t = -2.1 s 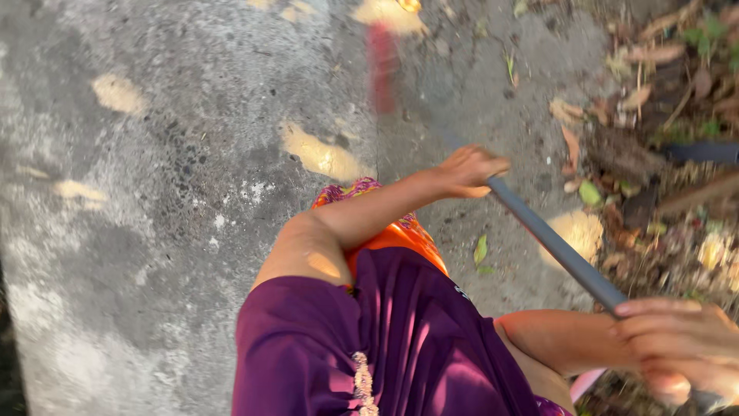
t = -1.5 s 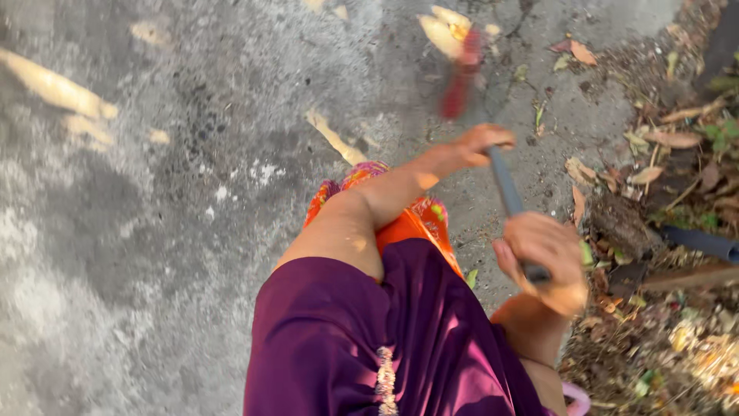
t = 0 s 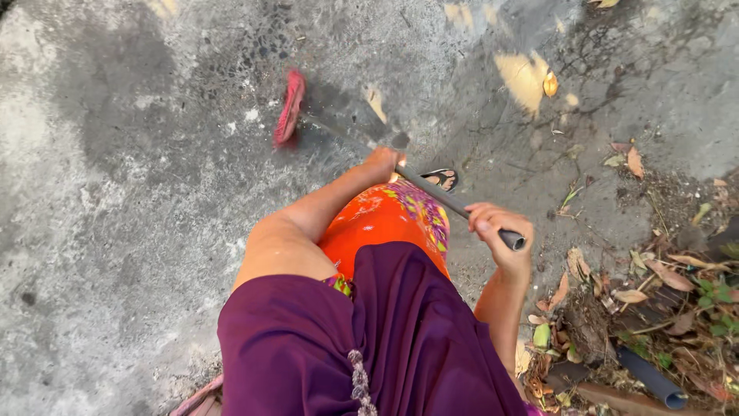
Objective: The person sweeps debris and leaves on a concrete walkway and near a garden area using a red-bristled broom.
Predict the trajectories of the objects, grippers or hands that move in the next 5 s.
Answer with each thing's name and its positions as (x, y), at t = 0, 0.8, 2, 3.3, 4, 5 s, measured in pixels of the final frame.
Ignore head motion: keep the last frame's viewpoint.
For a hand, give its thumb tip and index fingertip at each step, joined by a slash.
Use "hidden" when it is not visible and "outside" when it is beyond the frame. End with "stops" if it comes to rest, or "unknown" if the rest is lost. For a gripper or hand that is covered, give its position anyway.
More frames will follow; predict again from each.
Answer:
red broom with gray handle: (404, 172) (411, 124) (357, 39) (219, 47) (261, 23) (295, 105)
left hand: (400, 175)/(401, 168) (418, 130)/(418, 123) (394, 69)/(402, 51) (258, 55)/(257, 58) (302, 60)/(303, 46) (318, 127)/(321, 122)
right hand: (495, 227)/(489, 228) (518, 164)/(517, 159) (371, 25)/(374, 39) (241, 35)/(244, 37) (288, 50)/(288, 40) (342, 88)/(341, 103)

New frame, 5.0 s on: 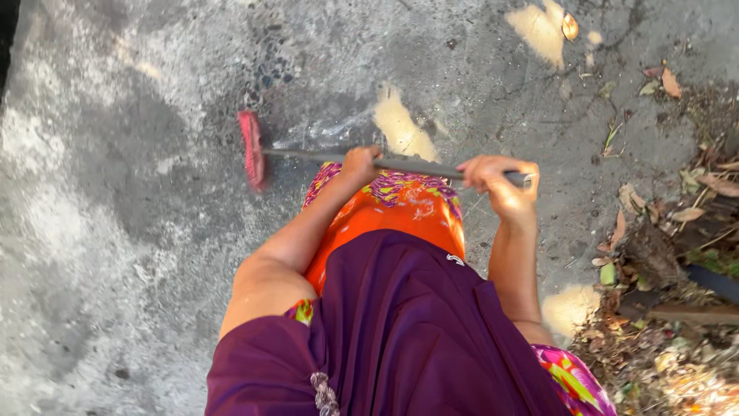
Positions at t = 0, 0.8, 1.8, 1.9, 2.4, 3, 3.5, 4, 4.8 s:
red broom with gray handle: (383, 163) (579, 183) (584, 119) (580, 108) outside (695, 75) (635, 26) (685, 13) outside
left hand: (383, 162)/(385, 156) (547, 188)/(561, 170) (536, 128)/(544, 120) (535, 117)/(547, 109) (669, 117)/(688, 102) (614, 102)/(635, 96) (567, 62)/(582, 45) (627, 52)/(642, 48) (526, 11)/outside
right hand: (492, 170)/(488, 181) (717, 319)/(716, 307) (738, 215)/outside (711, 177)/(719, 182) outside outside outside outside outside

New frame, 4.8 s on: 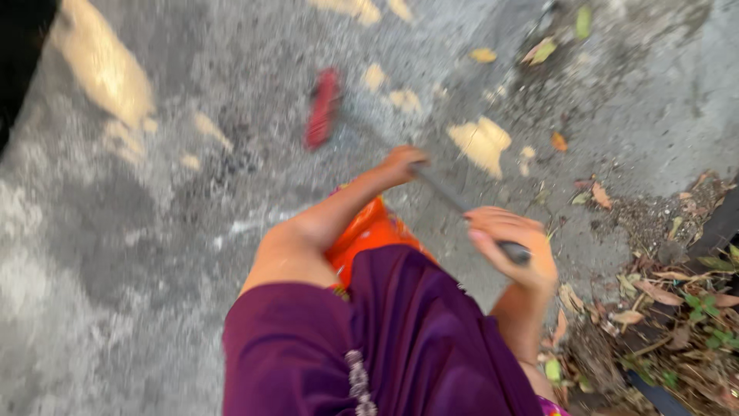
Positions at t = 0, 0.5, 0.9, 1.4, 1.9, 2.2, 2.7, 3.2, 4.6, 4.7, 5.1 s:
red broom with gray handle: (419, 172) (484, 172) (346, 112) (538, 74) outside outside outside (650, 6) outside outside outside
left hand: (419, 171)/(427, 160) (484, 174)/(488, 161) (341, 112)/(346, 103) (532, 97)/(538, 92) (469, 24)/(480, 8) (471, 0)/outside (619, 17)/(628, 12) (575, 49)/(593, 49) outside outside outside
right hand: (472, 234)/(477, 235) (526, 312)/(550, 308) (405, 150)/(407, 147) (512, 93)/(536, 104) (592, 43)/(595, 35) (533, 0)/(538, 5) outside outside outside outside outside

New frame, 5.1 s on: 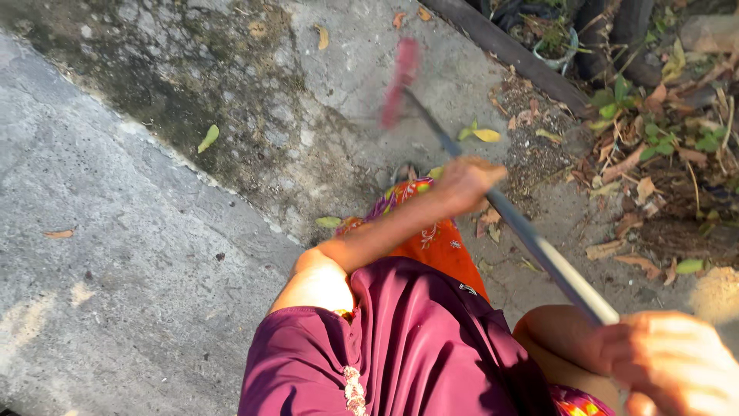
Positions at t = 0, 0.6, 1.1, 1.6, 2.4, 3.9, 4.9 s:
red broom with gray handle: (494, 196) outside outside outside outside outside (523, 18)
left hand: (483, 192)/(492, 176) (478, 46)/(495, 27) outside outside outside outside (504, 76)/(505, 71)
right hand: (602, 361)/(607, 340) outside outside outside outside outside outside

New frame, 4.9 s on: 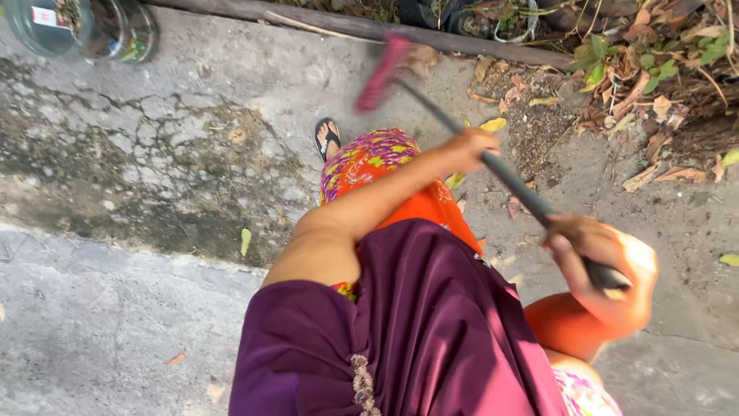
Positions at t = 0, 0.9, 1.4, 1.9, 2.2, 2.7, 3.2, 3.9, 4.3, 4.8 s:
red broom with gray handle: (490, 161) (516, 174) (339, 86) (266, 62) (170, 64) (137, 66) (27, 87) outside outside outside
left hand: (487, 158)/(486, 156) (521, 170)/(518, 168) (365, 90)/(365, 81) (316, 62)/(316, 50) (237, 73)/(235, 70) (219, 69)/(214, 63) (92, 73)/(85, 76) (13, 31)/(6, 33) (41, 26)/(38, 25) (42, 29)/(29, 24)
right hand: (555, 235)/(558, 248) (579, 255)/(584, 268) (395, 135)/(388, 125) (240, 41)/(262, 50) (111, 46)/(120, 47) outside outside outside outside outside

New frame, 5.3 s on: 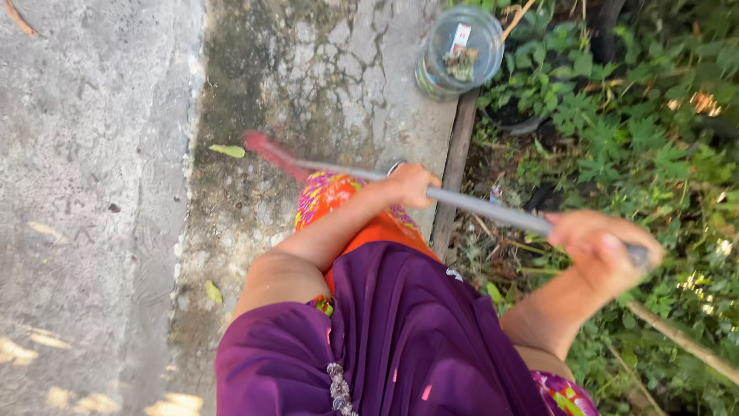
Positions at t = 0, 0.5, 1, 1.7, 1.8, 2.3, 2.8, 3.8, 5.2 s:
red broom with gray handle: (435, 193) (393, 143) (386, 153) (428, 35) outside outside outside outside outside
left hand: (432, 199)/(431, 192) (397, 144)/(403, 135) (385, 157)/(391, 147) (428, 67)/(432, 57) (441, 19)/(448, 9) outside outside outside outside
right hand: (607, 235)/(592, 233) (457, 181)/(450, 181) (512, 229)/(502, 225) (609, 40)/(601, 59) (617, 0)/(599, 22) outside outside outside outside

